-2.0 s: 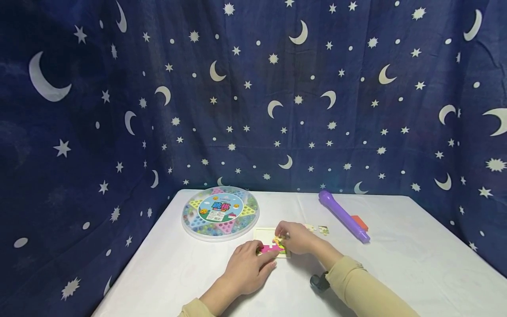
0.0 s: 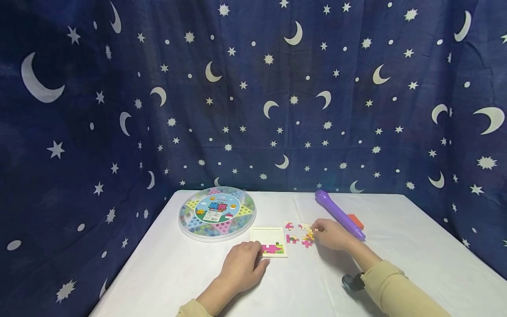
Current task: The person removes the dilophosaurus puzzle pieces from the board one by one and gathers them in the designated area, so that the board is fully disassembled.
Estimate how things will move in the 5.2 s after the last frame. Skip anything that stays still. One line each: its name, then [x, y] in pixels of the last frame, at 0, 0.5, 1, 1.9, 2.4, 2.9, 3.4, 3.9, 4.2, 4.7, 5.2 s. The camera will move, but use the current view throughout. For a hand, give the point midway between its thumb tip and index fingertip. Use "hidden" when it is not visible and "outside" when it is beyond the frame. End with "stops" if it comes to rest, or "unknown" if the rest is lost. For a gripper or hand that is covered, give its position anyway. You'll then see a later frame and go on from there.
yellow and green puzzle piece: [311, 235] [322, 241] stops
right hand: [316, 235] [328, 239] [328, 243] [275, 242] [263, 248] stops

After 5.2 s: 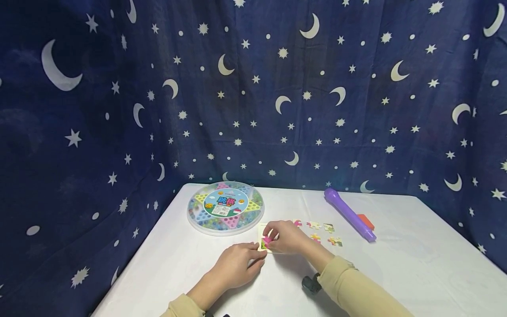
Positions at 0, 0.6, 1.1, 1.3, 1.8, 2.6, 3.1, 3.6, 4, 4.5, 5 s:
pink and green corner puzzle piece: [266, 242] [281, 236] [297, 240] [301, 243] [304, 251] hidden hidden hidden hidden hidden hidden
right hand: [269, 244] [281, 232] [298, 238] [301, 241] [306, 250] [289, 245] [284, 246] [283, 248] [284, 246] [282, 246] [287, 241]

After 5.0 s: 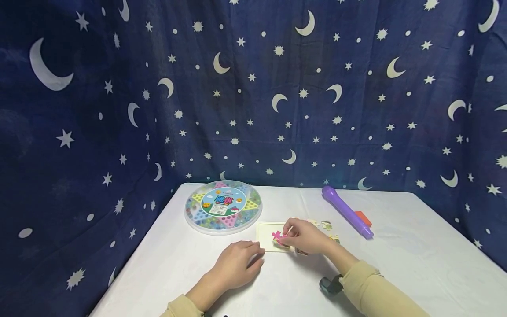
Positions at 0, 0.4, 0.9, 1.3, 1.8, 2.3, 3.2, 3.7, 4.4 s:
mostly pink puzzle piece: [279, 238] [280, 238] [295, 237] [308, 242] [319, 251] [319, 251] [320, 251] hidden hidden
right hand: [285, 240] [286, 241] [301, 238] [315, 242] [324, 251] [325, 252] [319, 248] [299, 248] [281, 248]

